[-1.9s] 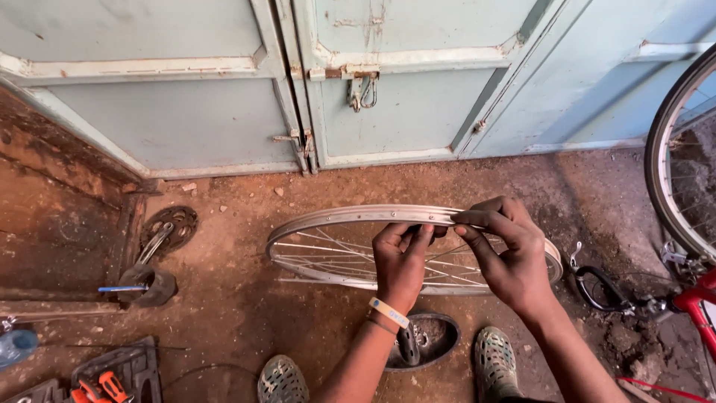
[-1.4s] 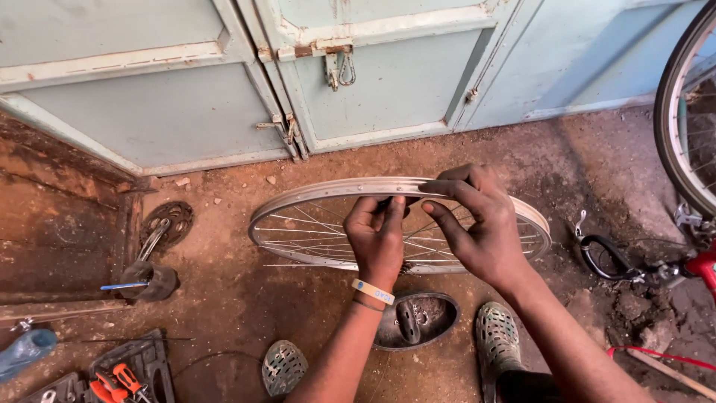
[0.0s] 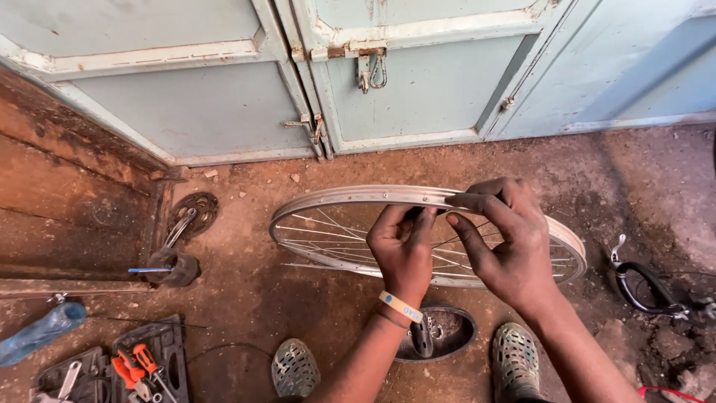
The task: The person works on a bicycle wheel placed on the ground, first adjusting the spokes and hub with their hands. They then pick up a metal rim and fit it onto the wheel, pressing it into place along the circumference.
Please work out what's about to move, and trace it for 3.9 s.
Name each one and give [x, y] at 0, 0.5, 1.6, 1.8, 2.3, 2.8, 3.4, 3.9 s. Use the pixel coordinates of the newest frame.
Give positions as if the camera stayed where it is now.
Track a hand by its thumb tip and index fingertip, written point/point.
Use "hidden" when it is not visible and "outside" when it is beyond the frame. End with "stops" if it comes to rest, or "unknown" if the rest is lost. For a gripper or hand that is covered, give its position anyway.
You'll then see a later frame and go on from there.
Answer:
silver spoked bicycle wheel without tire: [427, 236] [428, 238] [426, 239] [425, 241] [426, 241] [425, 240] [426, 243] [416, 257]
left hand: [432, 209]/[429, 202] [430, 214]/[426, 207] [427, 218]/[429, 210] [429, 220]/[425, 213] [425, 216]/[423, 210] [433, 219]/[424, 212] [427, 224]/[432, 220] [463, 255]/[458, 247]
right hand: [448, 213]/[448, 203] [451, 214]/[449, 207] [449, 215]/[450, 209] [448, 217]/[447, 212] [450, 216]/[449, 211] [447, 217]/[448, 213] [450, 224]/[452, 217] [465, 240]/[431, 235]

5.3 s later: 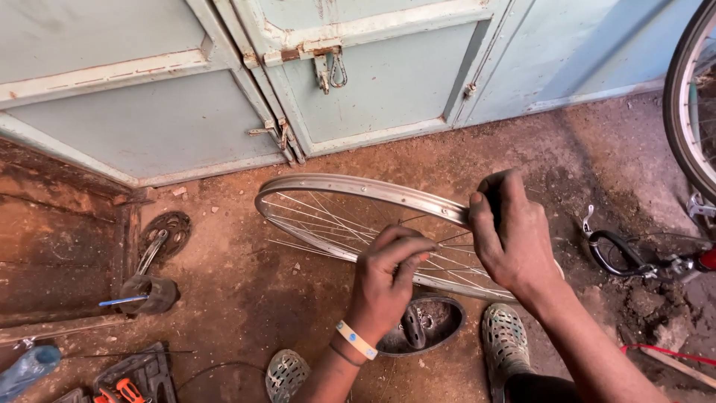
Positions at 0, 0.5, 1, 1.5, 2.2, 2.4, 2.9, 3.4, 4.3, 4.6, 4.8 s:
silver spoked bicycle wheel without tire: [405, 238] [408, 242] [408, 242] [400, 247] [387, 244] [378, 242] [361, 233] [349, 235] stops
left hand: [423, 250]/[435, 247] [431, 299]/[460, 267] [461, 259]/[439, 241] [460, 280]/[453, 268] [421, 251]/[422, 241] [404, 249]/[407, 241] [366, 235]/[366, 235] [355, 244]/[352, 238] [335, 237]/[324, 235] [325, 231]/[314, 230] [324, 231]/[322, 231]
right hand: [476, 198]/[480, 197] [493, 196]/[489, 205] [507, 193]/[507, 192] [512, 193]/[511, 196] [521, 182]/[527, 182] [506, 189]/[504, 177] [458, 197]/[453, 198] [440, 200]/[438, 204] stops

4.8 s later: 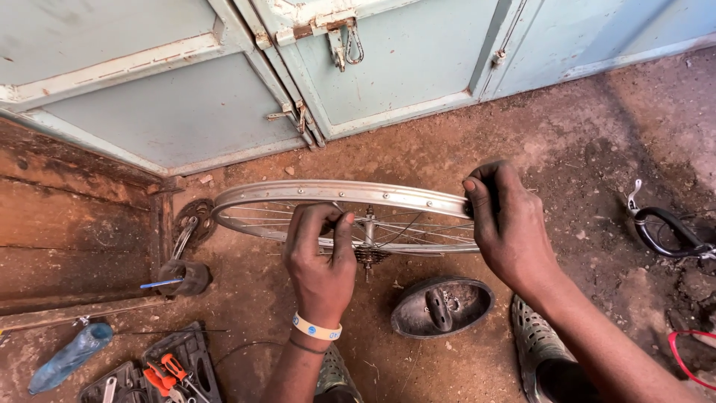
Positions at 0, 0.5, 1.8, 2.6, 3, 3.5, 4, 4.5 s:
silver spoked bicycle wheel without tire: [365, 221] [366, 219] [362, 222] [354, 230] [356, 228] [356, 226] [358, 224] [350, 224]
left hand: [344, 214]/[342, 214] [353, 215]/[356, 216] [425, 219]/[432, 207] [424, 233]/[427, 215] [424, 233]/[423, 227] [426, 233]/[421, 237] [425, 230]/[422, 223] [423, 233]/[420, 226]
right hand: [465, 183]/[468, 187] [468, 182]/[471, 188] [466, 191]/[470, 196] [473, 202]/[459, 200] [451, 227]/[432, 224] [454, 229]/[422, 219] [459, 222]/[426, 213] [450, 228]/[417, 216]

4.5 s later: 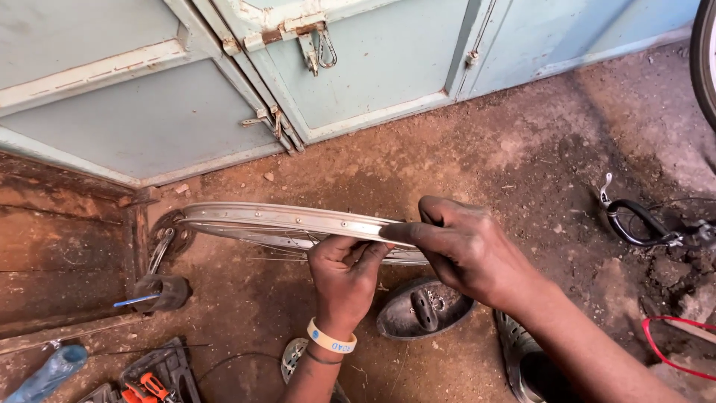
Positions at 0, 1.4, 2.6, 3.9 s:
silver spoked bicycle wheel without tire: [319, 235] [311, 240] [297, 257] [286, 269]
left hand: [393, 240]/[391, 233] [387, 244]/[382, 238] [360, 239]/[365, 228] [354, 248]/[351, 240]
right hand: [419, 235]/[385, 224] [411, 239]/[375, 232] [359, 237]/[361, 246] [366, 243]/[354, 247]

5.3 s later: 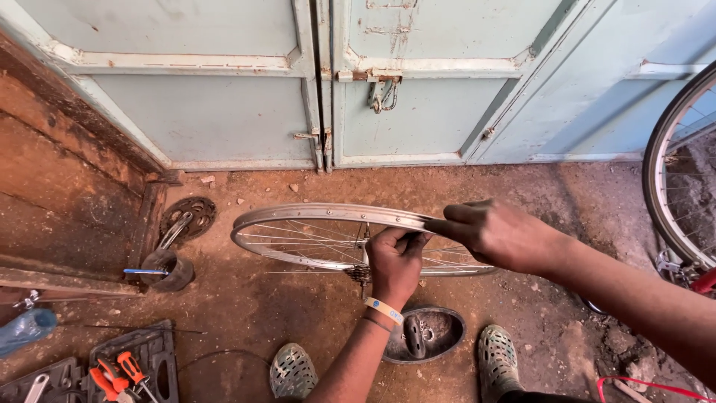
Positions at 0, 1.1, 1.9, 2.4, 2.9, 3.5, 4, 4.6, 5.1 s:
left hand: [427, 231]/[431, 227] [432, 239]/[437, 236] [423, 235]/[424, 236] [422, 241]/[423, 231] [407, 234]/[406, 228] [407, 236]/[408, 223] [412, 237]/[412, 225] [412, 237]/[412, 230] [414, 237]/[415, 232]
right hand: [449, 229]/[437, 233] [418, 345]/[419, 345] [432, 228]/[448, 239] [422, 231]/[421, 236] [425, 229]/[403, 231] [422, 228]/[413, 233] [433, 231]/[420, 237] [424, 231]/[420, 234] [424, 235]/[419, 236]

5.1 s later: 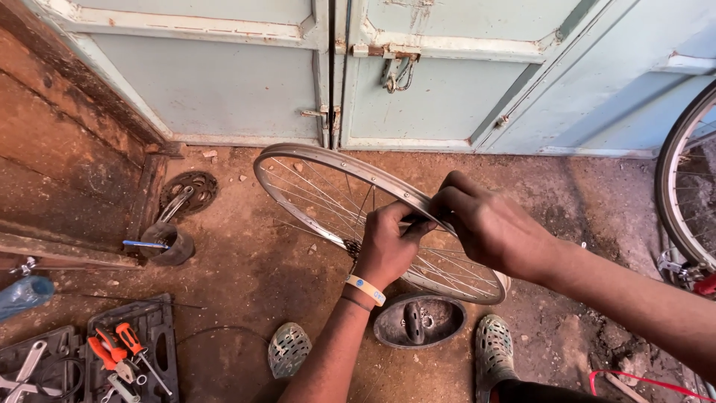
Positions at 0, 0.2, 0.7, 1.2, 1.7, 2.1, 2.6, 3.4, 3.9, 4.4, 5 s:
silver spoked bicycle wheel without tire: [380, 224] [378, 224] [378, 224] [380, 224] [383, 223] [380, 221] [383, 218] [390, 210] [388, 199] [383, 203] [390, 190]
left hand: [434, 222]/[435, 216] [434, 222]/[435, 215] [435, 224]/[435, 215] [437, 222]/[438, 215] [437, 221]/[439, 213] [437, 222]/[439, 213] [438, 221]/[439, 214] [428, 211]/[431, 213] [414, 216]/[428, 215] [426, 231]/[435, 231] [416, 217]/[420, 215]
right hand: [446, 220]/[441, 221] [450, 216]/[445, 221] [450, 219]/[443, 224] [450, 217]/[445, 222] [456, 216]/[448, 219] [459, 218]/[454, 222] [510, 279]/[515, 276] [476, 238]/[485, 221] [464, 233]/[472, 217] [462, 231]/[467, 214] [477, 225]/[471, 188]

